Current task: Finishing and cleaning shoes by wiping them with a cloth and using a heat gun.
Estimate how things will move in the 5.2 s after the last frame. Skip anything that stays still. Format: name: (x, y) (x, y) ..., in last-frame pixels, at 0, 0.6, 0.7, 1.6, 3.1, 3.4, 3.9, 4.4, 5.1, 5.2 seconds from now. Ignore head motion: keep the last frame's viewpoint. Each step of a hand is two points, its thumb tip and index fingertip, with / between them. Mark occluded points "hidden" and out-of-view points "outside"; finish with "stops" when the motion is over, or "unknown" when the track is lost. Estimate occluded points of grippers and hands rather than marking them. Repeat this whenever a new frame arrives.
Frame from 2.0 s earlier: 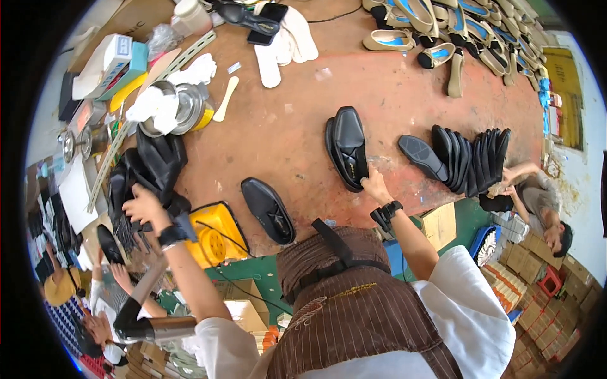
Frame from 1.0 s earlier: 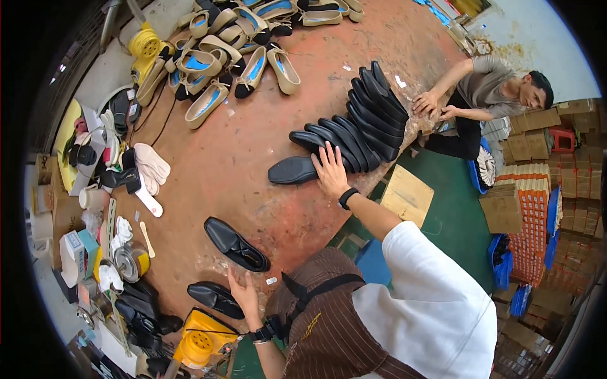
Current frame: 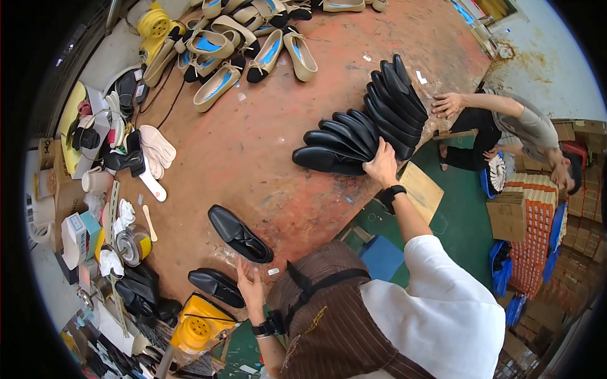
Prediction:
stack of nested black loafers: (339, 144) (286, 207) (251, 243) (256, 369) outside (263, 375) (267, 367) (257, 371) (261, 362) (260, 360)
left hand: (255, 270)/(239, 257) (259, 268)/(245, 253) (250, 281)/(245, 255) outside/(253, 376) outside outside/(275, 374) (275, 370)/(280, 361) (268, 372)/(272, 361) (264, 367)/(268, 355) (263, 366)/(266, 354)
right hand: (369, 162)/(384, 137) (331, 227)/(318, 224) (293, 260)/(274, 256) (279, 363)/(260, 353) (258, 377)/(257, 372) (277, 377)/(275, 369) (282, 378)/(278, 370) outside/(258, 364) (284, 348)/(271, 338) (288, 345)/(275, 336)

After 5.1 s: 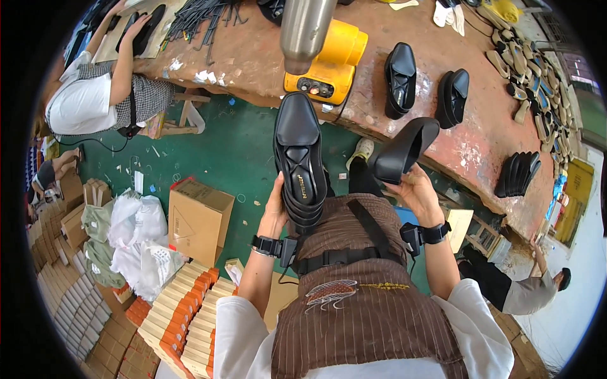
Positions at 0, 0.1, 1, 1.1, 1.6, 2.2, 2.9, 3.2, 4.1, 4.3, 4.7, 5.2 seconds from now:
stack of nested black loafers: (300, 161) (305, 156) (326, 159) (329, 156) (301, 154) (296, 155) (338, 151) (415, 134) (431, 143) (430, 117) (356, 145) (423, 141)
left hand: (279, 172)/(294, 169) (284, 168)/(299, 166) (308, 183)/(296, 165) (310, 180)/(298, 164) (283, 157)/(301, 154) (278, 168)/(291, 158) (318, 179)/(296, 151) (277, 169)/(305, 168) (256, 149)/(295, 138) (293, 158)/(303, 148) (329, 176)/(310, 147) (262, 142)/(299, 132)
right hand: (401, 176)/(398, 154) (408, 178)/(406, 158) (351, 187)/(348, 159) (356, 184)/(355, 158) (432, 167)/(436, 153) (441, 159)/(436, 149) (362, 187)/(360, 155) (427, 158)/(416, 147) (446, 169)/(437, 157) (437, 152)/(432, 138) (367, 193)/(364, 165) (436, 167)/(425, 157)

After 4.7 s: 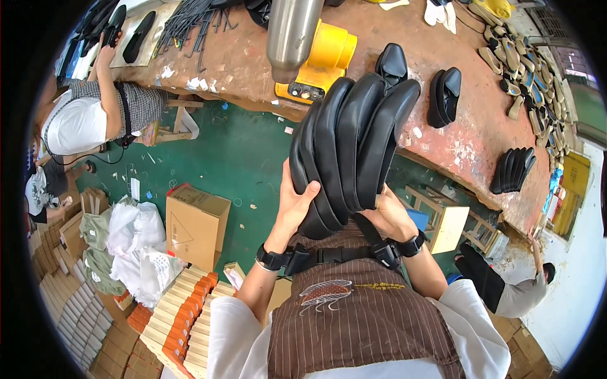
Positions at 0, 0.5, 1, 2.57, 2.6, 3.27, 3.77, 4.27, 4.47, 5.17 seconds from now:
stack of nested black loafers: (344, 152) (415, 144) (424, 155) (456, 102) (459, 100) (412, 87) (421, 87) (429, 88) stops
stack of nested black loafers: (506, 171) (506, 171) (506, 171) (506, 171) (506, 171) (493, 172) (491, 174) (473, 100) (470, 124) (409, 182)
left hand: (320, 182)/(301, 152) (253, 150)/(290, 138) (256, 159)/(295, 147) (424, 118)/(414, 109) (423, 110)/(416, 105) (411, 96)/(395, 96) (425, 99)/(403, 79) (462, 109)/(448, 105) (455, 167)/(439, 140) (440, 258)/(395, 242)
right hand: (359, 196)/(355, 169) (428, 168)/(417, 158) (437, 176)/(425, 166) (476, 155)/(483, 128) (483, 153)/(488, 127) (495, 189)/(489, 188) (485, 181)/(485, 178) (491, 158)/(486, 141) (505, 181)/(503, 148) (448, 172)/(432, 148)

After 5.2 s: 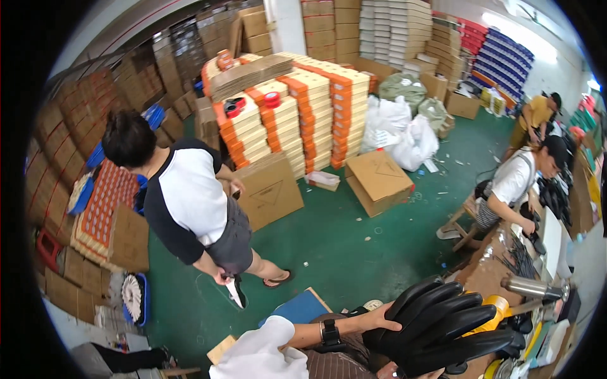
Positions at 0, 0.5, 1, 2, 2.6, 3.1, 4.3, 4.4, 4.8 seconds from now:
stack of nested black loafers: (436, 327) (433, 321) (428, 294) (467, 269) (464, 273) (470, 262) (457, 270) (457, 269) (472, 271)
left hand: (401, 327)/(411, 304) (390, 323)/(401, 322) (389, 294)/(390, 310) (435, 264)/(426, 277) (432, 264)/(423, 275) (440, 254)/(431, 270) (433, 259)/(420, 278) (434, 259)/(421, 278) (452, 265)/(440, 292)
right hand: (421, 361)/(437, 353) (424, 350)/(436, 334) (414, 314)/(416, 312) (447, 287)/(446, 287) (448, 287)/(444, 289) (455, 277)/(450, 282) (419, 337)/(424, 338) stops

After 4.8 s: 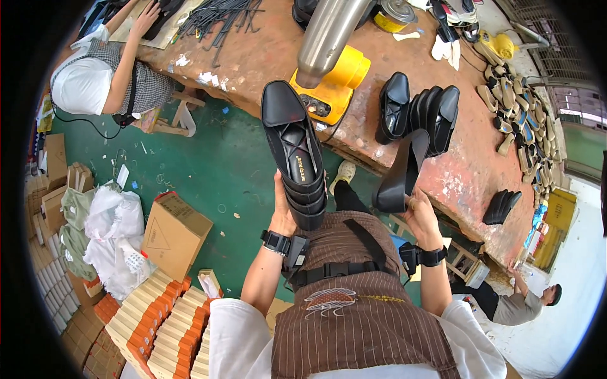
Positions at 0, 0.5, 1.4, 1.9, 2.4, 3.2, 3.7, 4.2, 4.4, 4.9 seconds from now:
stack of nested black loafers: (294, 156) (310, 172) (302, 174) (312, 170) (297, 164) (302, 170) (294, 154) (354, 178) (350, 177) (435, 166)
left hand: (274, 171)/(317, 168) (292, 185)/(304, 187) (283, 179)/(307, 178) (290, 176)/(313, 175) (274, 172)/(306, 167) (280, 183)/(306, 174) (273, 165)/(296, 154) (334, 209)/(320, 184) (338, 203)/(317, 177) (289, 170)/(312, 167)
right hand: (404, 194)/(400, 182) (409, 192)/(408, 175) (414, 171)/(403, 163) (421, 187)/(423, 176) (422, 186)/(426, 172) (431, 184)/(441, 168) (433, 181)/(445, 164) (377, 206)/(385, 171) (371, 209)/(361, 188) (434, 183)/(426, 174)

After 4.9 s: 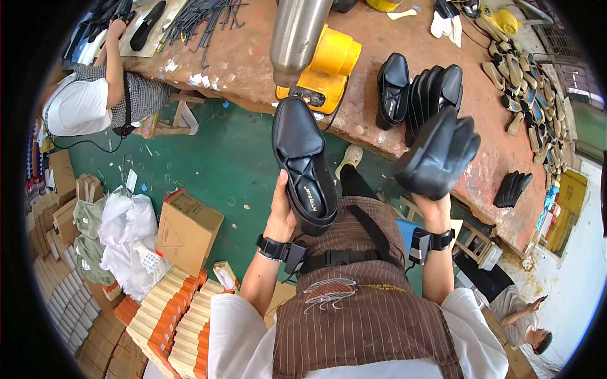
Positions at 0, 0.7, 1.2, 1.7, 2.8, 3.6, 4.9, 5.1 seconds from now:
stack of nested black loafers: (436, 154) (444, 168) (447, 171) (442, 158) (430, 161) (438, 170) (393, 147) (398, 146)
left hand: (282, 168)/(307, 162) (276, 177)/(306, 165) (246, 152)/(287, 129) (306, 160)/(323, 155) (262, 152)/(318, 144) (245, 156)/(302, 137) (363, 204)/(342, 145) (408, 216)/(375, 157)
right hand: (437, 170)/(428, 161) (444, 180)/(434, 171) (450, 187)/(441, 177) (444, 176)/(435, 168) (437, 179)/(426, 168) (443, 187)/(435, 176) (406, 210)/(411, 166) (419, 206)/(437, 163)

